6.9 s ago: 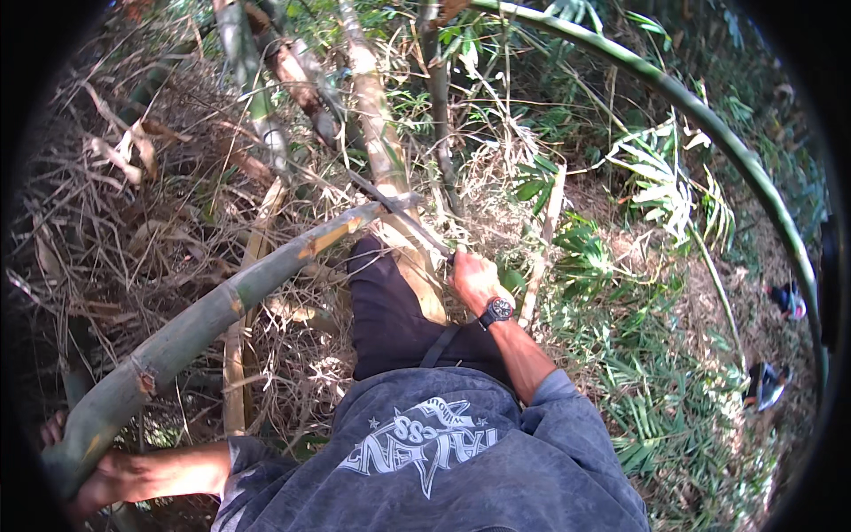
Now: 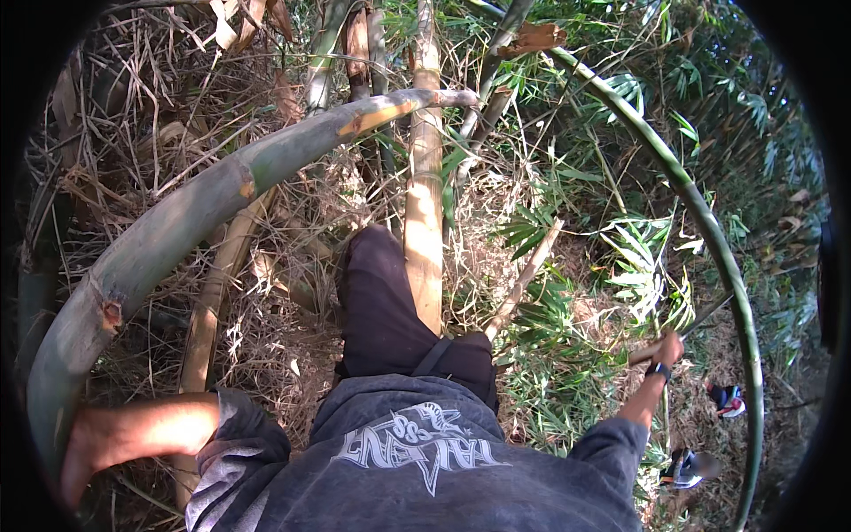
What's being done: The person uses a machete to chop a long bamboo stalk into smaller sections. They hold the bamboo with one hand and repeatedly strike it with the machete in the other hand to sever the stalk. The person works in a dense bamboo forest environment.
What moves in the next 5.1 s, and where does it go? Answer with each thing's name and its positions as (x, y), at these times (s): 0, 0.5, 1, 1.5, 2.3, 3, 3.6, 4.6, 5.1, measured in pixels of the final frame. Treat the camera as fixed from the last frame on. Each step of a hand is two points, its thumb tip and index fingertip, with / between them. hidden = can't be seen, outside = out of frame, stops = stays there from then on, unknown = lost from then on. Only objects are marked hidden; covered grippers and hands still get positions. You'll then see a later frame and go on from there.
machete: (691, 326) (434, 208) (502, 223) (508, 297) (439, 220) (442, 203) (450, 155) (464, 217) (519, 196)
green bamboo pole section: hidden hidden (248, 258) (254, 292) (273, 271) (274, 262) (266, 270) (279, 255) (360, 185)
right hand: (666, 331)/(662, 333) (464, 256)/(470, 245) (505, 270)/(508, 275) (507, 349)/(514, 351) (436, 266)/(439, 269) (447, 260)/(449, 259) (444, 221)/(451, 221) (461, 273)/(465, 272) (483, 229)/(471, 231)

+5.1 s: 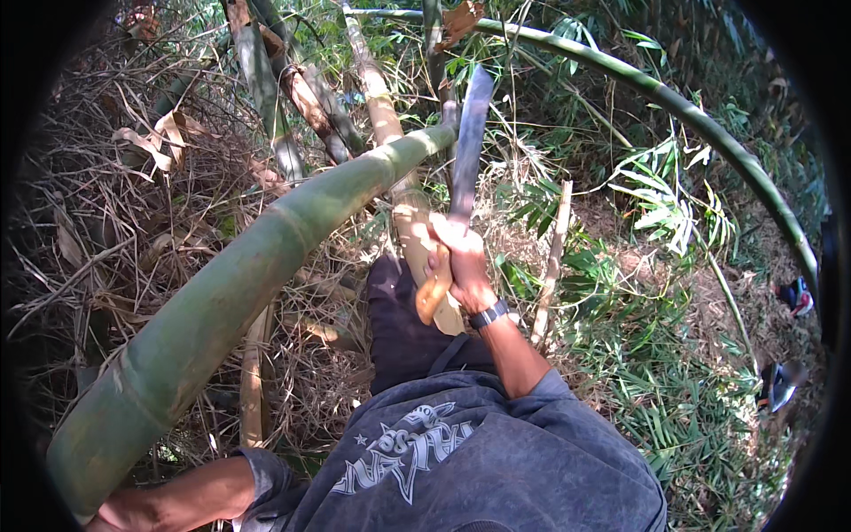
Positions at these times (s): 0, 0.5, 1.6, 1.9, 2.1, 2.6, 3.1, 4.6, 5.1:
machete: (464, 180) (532, 190) (485, 237) (478, 262) (464, 255) (436, 225) (419, 161) (444, 235) (435, 192)
green bamboo pole section: (277, 242) (328, 313) (300, 319) (274, 301) (271, 307) (273, 309) hidden hidden hidden
right hand: (444, 225)/(436, 232) (509, 191)/(503, 195) (490, 277)/(496, 267) (487, 305)/(492, 292) (477, 303)/(484, 293) (460, 284)/(467, 277) (440, 234)/(446, 230) (467, 261)/(473, 261) (447, 257)/(453, 257)

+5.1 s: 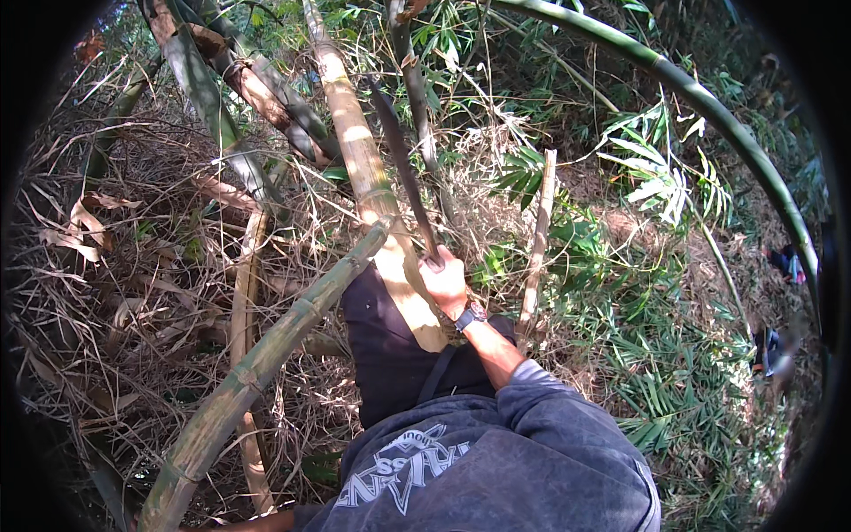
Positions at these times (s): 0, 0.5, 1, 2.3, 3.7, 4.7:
machete: (411, 190) (416, 187) (407, 180) (409, 216) (421, 185) (521, 173)
green bamboo pole section: hidden hidden (256, 345) hidden hidden (343, 144)
right hand: (429, 264)/(436, 263) (434, 265)/(438, 264) (429, 262)/(433, 259) (438, 259)/(440, 256) (398, 252)/(403, 256) (473, 235)/(465, 222)

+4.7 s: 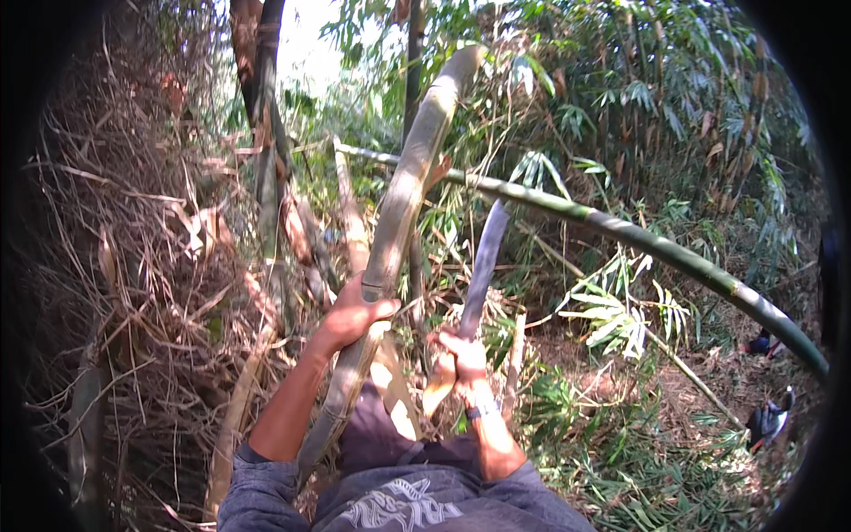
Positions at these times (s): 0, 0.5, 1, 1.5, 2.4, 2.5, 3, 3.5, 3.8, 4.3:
machete: (476, 295) (408, 332) (387, 278) (473, 217) (455, 331) (453, 358) (460, 359) (411, 370) (414, 379) (393, 346)
green bamboo pole section: (386, 259) (382, 355) (371, 373) (423, 374) (356, 408) (324, 409) (285, 416) (269, 436) (269, 438) (284, 417)
left hand: (398, 305)/(390, 279) (373, 403)/(356, 385) (335, 473)/(346, 474) (410, 412)/(413, 417) (335, 442)/(326, 418) (296, 442)/(287, 421) (240, 461)/(232, 436) (227, 471)/(218, 444) (260, 460)/(246, 427) (313, 417)/(305, 396)
right hand: (446, 333)/(441, 329) (388, 345)/(388, 355) (379, 348)/(376, 355) (484, 258)/(473, 266) (464, 352)/(459, 355) (447, 367)/(445, 371) (465, 401)/(469, 395) (422, 393)/(429, 390) (430, 400)/(437, 399) (417, 387)/(420, 377)

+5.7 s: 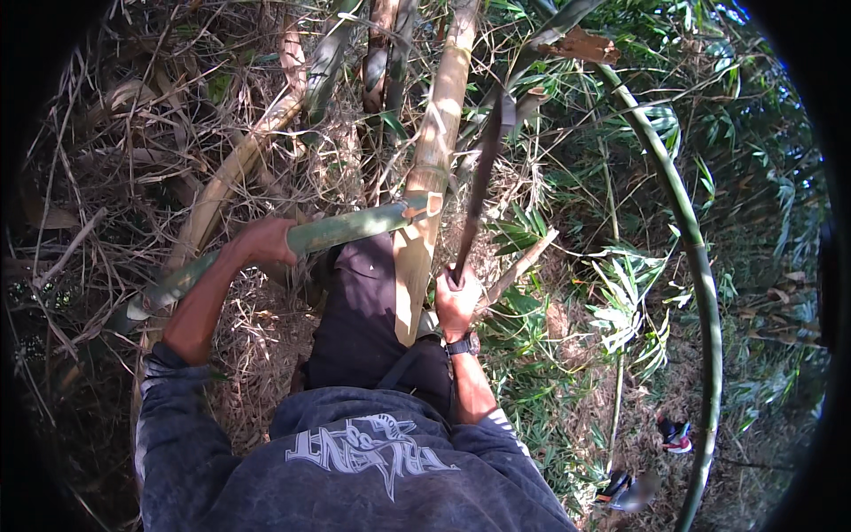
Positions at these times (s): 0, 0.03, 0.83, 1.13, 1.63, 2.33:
machete: (476, 202) (454, 223) (437, 236) (527, 191) (485, 144) (489, 152)
right hand: (440, 273)/(447, 271) (442, 281)/(448, 280) (431, 296)/(433, 295) (442, 256)/(447, 254) (440, 257)/(448, 253) (438, 265)/(451, 257)

